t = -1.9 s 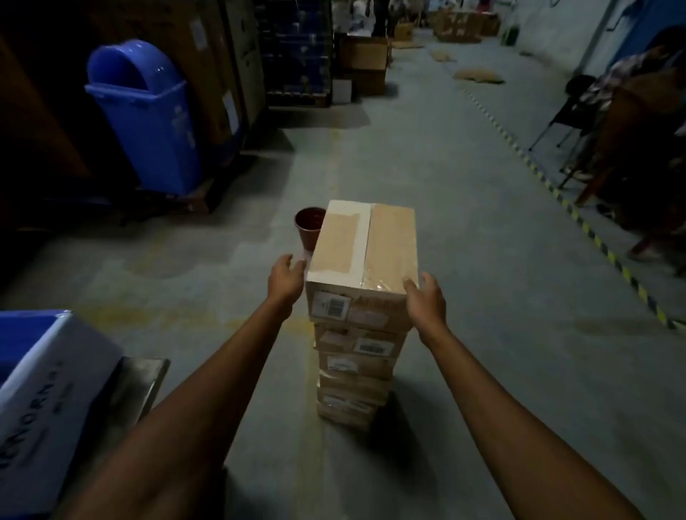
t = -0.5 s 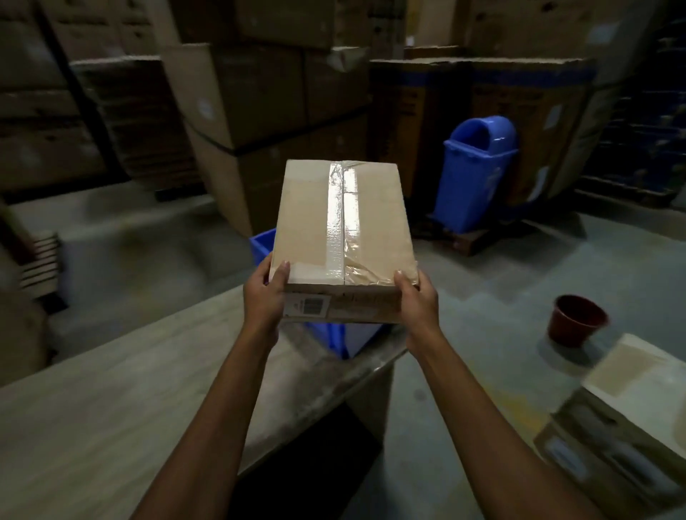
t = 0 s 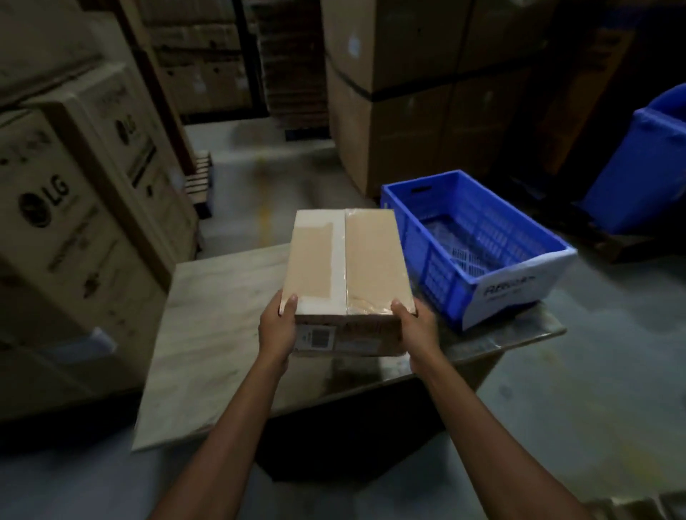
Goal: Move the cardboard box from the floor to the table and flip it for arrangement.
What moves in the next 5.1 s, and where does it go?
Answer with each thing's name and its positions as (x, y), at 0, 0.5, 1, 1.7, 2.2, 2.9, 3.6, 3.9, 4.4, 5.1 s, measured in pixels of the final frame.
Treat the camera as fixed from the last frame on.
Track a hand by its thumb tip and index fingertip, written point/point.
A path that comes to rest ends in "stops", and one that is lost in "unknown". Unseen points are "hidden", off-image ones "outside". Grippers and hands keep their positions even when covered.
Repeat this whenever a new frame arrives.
taped cardboard box with a torn side: (346, 279) (325, 305) (301, 296) (278, 283) (278, 283) (281, 289) (284, 298) (287, 299) (287, 300) (260, 261)
left hand: (292, 296)/(294, 289) (285, 333)/(280, 327) (263, 327)/(256, 321) (269, 321)/(265, 310) (268, 307)/(266, 313) (274, 298)/(273, 285) (274, 283)/(263, 278) (278, 273)/(270, 259) (264, 272)/(234, 263) (193, 212)/(213, 228)
right hand: (392, 301)/(394, 298) (369, 320)/(369, 316) (344, 310)/(350, 304) (301, 310)/(303, 302) (304, 315)/(305, 309) (292, 302)/(297, 283) (288, 294)/(297, 278) (287, 279)/(295, 260) (295, 274)/(319, 254) (309, 215)/(311, 227)

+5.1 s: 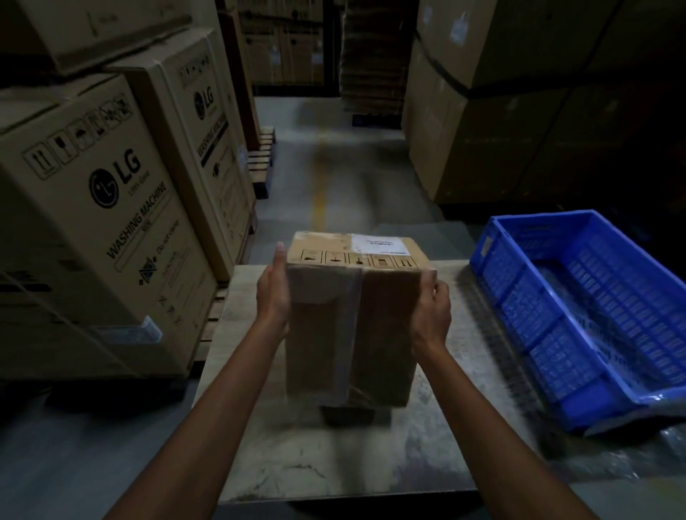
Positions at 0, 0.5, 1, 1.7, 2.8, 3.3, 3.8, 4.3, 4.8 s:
taped cardboard box with a torn side: (353, 319) (350, 324) (349, 325) (350, 324) (351, 330) (346, 347) (345, 349) stops
left hand: (282, 244)/(297, 257) (294, 303)/(287, 284) (331, 311)/(326, 311) (340, 301)/(325, 290) (281, 273)/(299, 282) (288, 333)/(285, 326) (321, 381)/(321, 355) (329, 377)/(323, 375) (332, 364)/(330, 340)
right hand: (428, 269)/(420, 277) (409, 308)/(422, 296) (367, 323)/(368, 316) (362, 300)/(374, 287) (401, 280)/(408, 276) (402, 344)/(409, 336) (370, 381)/(378, 353) (353, 389)/(356, 373) (348, 373)/(361, 342)

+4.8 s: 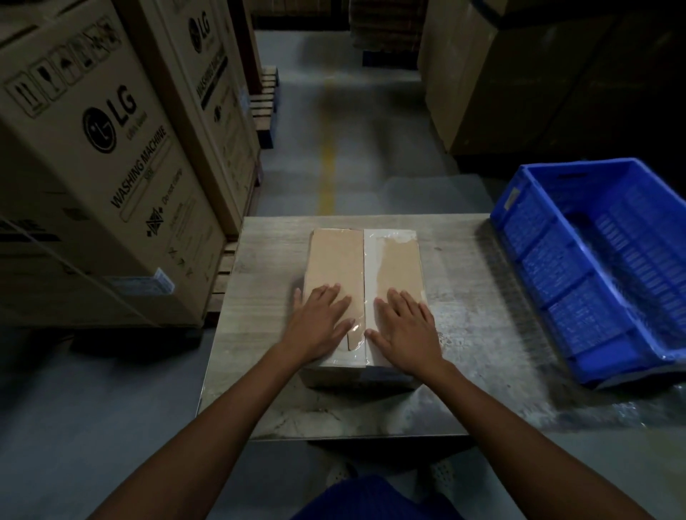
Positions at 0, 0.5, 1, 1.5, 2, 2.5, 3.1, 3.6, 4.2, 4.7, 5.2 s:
taped cardboard box with a torn side: (363, 306) (366, 313) (368, 326) (369, 326) (369, 326) (374, 299) (369, 281) (371, 279) (368, 278) (367, 280) (380, 263)
left hand: (351, 317)/(348, 293) (358, 306)/(351, 278) (360, 303)/(351, 284) (362, 290)/(350, 260) (330, 265)/(306, 251) (301, 205)/(308, 219) (321, 269)/(322, 245) (353, 284)/(341, 259) (340, 240)/(326, 205) (335, 239)/(305, 219) (358, 226)/(310, 176)
right hand: (368, 325)/(380, 295) (372, 310)/(383, 281) (368, 307)/(383, 278) (374, 291)/(387, 279) (401, 272)/(416, 259) (464, 218)/(448, 234) (423, 256)/(427, 238) (385, 270)/(390, 263) (386, 253)/(384, 233) (445, 253)/(437, 253) (442, 202)/(435, 204)

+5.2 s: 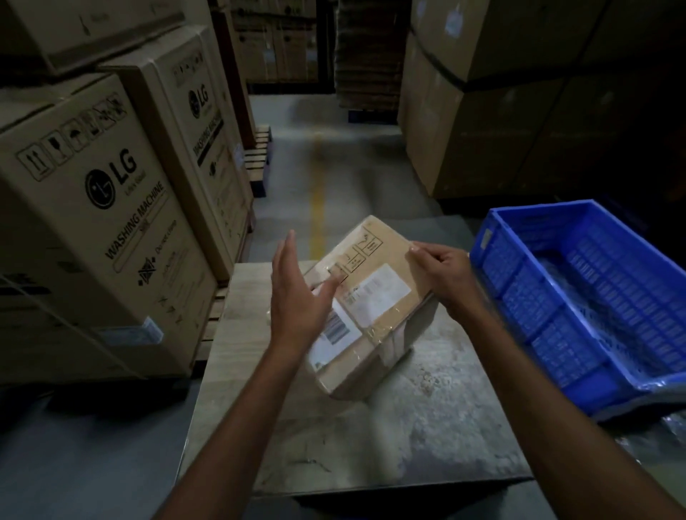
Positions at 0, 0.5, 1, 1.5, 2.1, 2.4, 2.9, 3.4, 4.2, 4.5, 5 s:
taped cardboard box with a torn side: (359, 306) (351, 351) (365, 335) (365, 334) (366, 339) (360, 365) (364, 371) (365, 378) (362, 329) (363, 320) (360, 320)
left hand: (336, 272)/(291, 229) (311, 258)/(329, 261) (332, 368)/(342, 345) (364, 375)/(358, 355) (369, 340)/(373, 325) (361, 340)/(354, 318) (365, 339)/(341, 297) (350, 302)/(317, 276) (307, 245)/(332, 252) (319, 308)/(316, 286) (357, 311)/(343, 279)
right hand: (413, 247)/(407, 250) (406, 263)/(385, 277) (398, 361)/(388, 343) (373, 378)/(377, 355) (370, 348)/(373, 335) (375, 363)/(378, 332) (373, 342)/(404, 307) (365, 307)/(395, 307) (423, 254)/(397, 266) (416, 303)/(401, 306) (370, 311)/(379, 286)

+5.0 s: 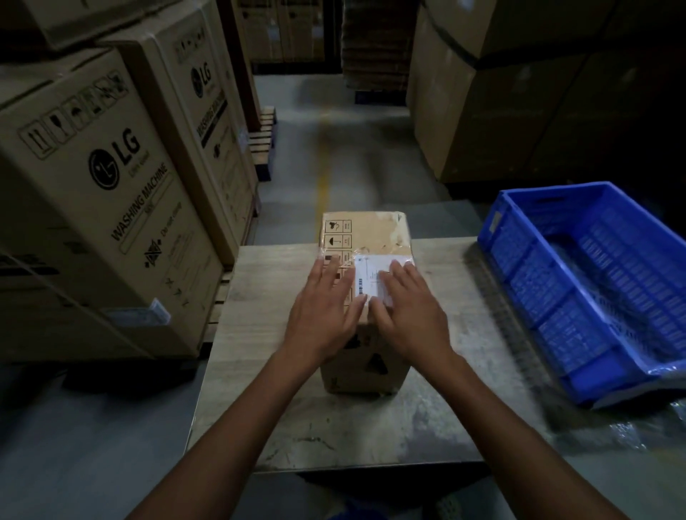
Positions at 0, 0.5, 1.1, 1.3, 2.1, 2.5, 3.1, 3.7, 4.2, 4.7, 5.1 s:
taped cardboard box with a torn side: (366, 300) (369, 300) (363, 302) (355, 319) (354, 319) (354, 324) (357, 324) (358, 325) (366, 286) (358, 305) (377, 281)
left hand: (362, 291)/(348, 259) (324, 233)/(339, 247) (282, 252)/(309, 263) (296, 302)/(315, 307) (345, 368)/(342, 342) (351, 328)/(345, 298) (349, 293)/(351, 279) (337, 279)/(309, 268) (290, 230)/(322, 242) (309, 248)/(333, 260) (314, 272)/(330, 258)
right hand: (375, 291)/(385, 266) (407, 242)/(397, 254) (425, 264)/(405, 284) (403, 307)/(392, 318) (363, 358)/(365, 335) (355, 328)/(359, 310) (359, 297)/(365, 289) (373, 281)/(400, 268) (436, 225)/(404, 245) (416, 269)/(389, 280) (436, 258)/(416, 272)

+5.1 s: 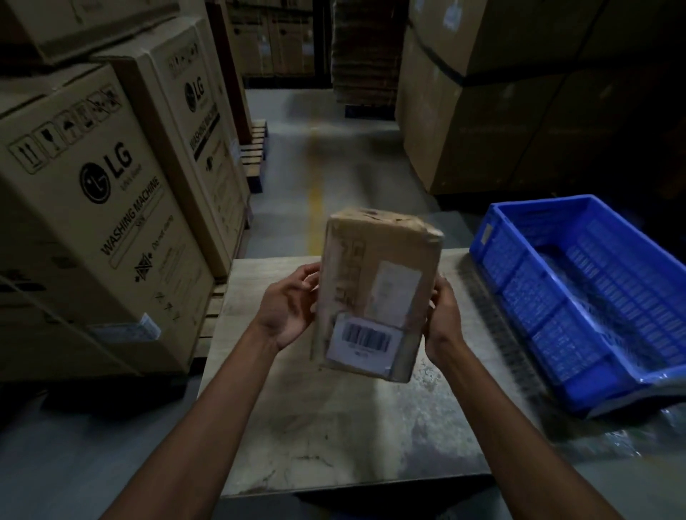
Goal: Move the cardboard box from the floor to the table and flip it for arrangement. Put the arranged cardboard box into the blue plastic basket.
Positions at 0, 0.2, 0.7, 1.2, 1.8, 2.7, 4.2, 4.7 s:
taped cardboard box with a torn side: (375, 295) (370, 306) (389, 277) (489, 232) outside (623, 210) (676, 229) hidden
left hand: (313, 288)/(329, 273) (309, 264)/(335, 285) (355, 291)/(361, 290) (407, 232)/(418, 229) (597, 101)/(612, 120) (586, 203)/(562, 193) outside outside
right hand: (433, 272)/(414, 285) (422, 288)/(409, 301) (439, 290)/(437, 289) (530, 228)/(595, 223) outside (634, 218)/(630, 216) outside outside

